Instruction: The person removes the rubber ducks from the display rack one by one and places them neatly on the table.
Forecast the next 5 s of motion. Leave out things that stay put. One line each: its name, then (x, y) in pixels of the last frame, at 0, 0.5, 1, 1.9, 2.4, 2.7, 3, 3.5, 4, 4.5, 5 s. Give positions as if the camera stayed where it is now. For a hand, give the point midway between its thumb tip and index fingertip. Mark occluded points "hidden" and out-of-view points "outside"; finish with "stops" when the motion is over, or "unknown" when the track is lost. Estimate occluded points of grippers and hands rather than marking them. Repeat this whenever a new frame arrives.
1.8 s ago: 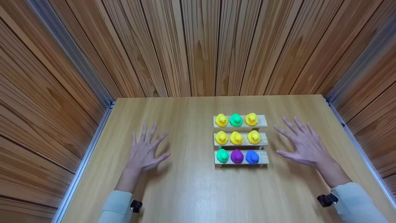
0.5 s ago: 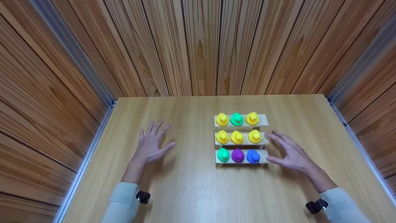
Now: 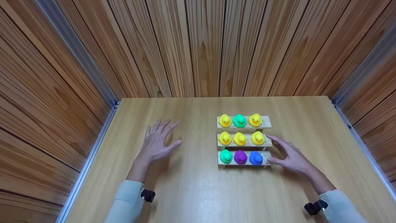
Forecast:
left hand: (182, 132) (190, 127) (205, 118) (222, 115) (228, 119) (230, 120) (230, 120) (231, 121) (230, 122) (228, 120) (224, 118)

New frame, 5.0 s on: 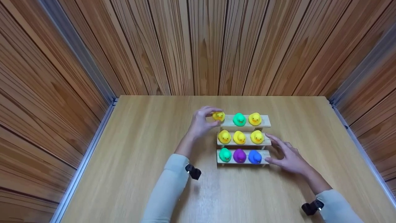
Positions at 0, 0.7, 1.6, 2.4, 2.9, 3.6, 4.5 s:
yellow rubber duck: (218, 116) (205, 115) (189, 120) (195, 125) (195, 129) stops
left hand: (224, 116) (211, 115) (194, 121) (200, 126) stops

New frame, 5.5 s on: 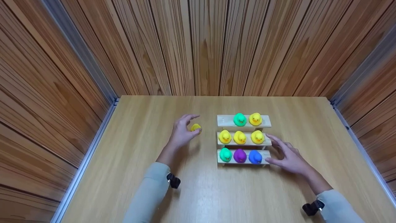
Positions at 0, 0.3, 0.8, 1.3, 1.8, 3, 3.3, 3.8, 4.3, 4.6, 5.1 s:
green rubber duck: (239, 120) (239, 120) (239, 120) (239, 120) (239, 120) (240, 120) (240, 120) (240, 120) (239, 119) (236, 117) (229, 114)
left hand: (203, 123) (210, 122) (223, 120) (235, 120) (243, 118) (246, 122) (247, 121) (246, 122) (246, 120) (243, 119) (236, 115)

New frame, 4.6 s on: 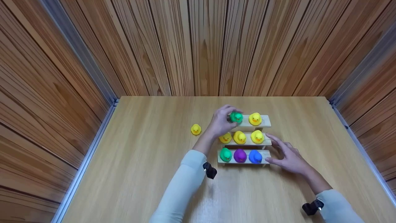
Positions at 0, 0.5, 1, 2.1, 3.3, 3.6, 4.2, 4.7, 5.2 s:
green rubber duck: (236, 117) (229, 114) (220, 112) (196, 115) (184, 118) (184, 120) (185, 125) (185, 127) (185, 129)
left hand: (243, 119) (236, 115) (227, 112) (203, 115) (191, 118) (190, 120) (191, 125) (190, 126) (190, 128)

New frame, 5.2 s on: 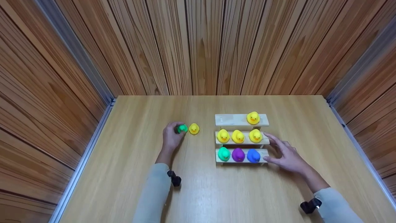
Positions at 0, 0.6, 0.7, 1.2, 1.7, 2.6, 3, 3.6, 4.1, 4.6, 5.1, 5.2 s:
left hand: (188, 128) (189, 129) (188, 129) (188, 128) (188, 125) (205, 123) (216, 121) (233, 118) (245, 116) (254, 113) stops

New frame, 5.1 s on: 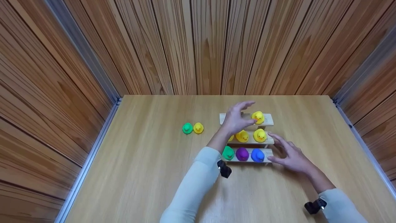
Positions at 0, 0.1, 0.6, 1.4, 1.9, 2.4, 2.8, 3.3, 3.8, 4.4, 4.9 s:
yellow rubber duck: (258, 117) (258, 117) (258, 117) (258, 120) (258, 119) (256, 119) (255, 118) (249, 116) (240, 114) (226, 112) (213, 113)
left hand: (260, 111) (260, 112) (264, 118) (266, 122) (264, 121) (263, 120) (263, 119) (258, 116) (248, 115) (233, 112) (221, 113)

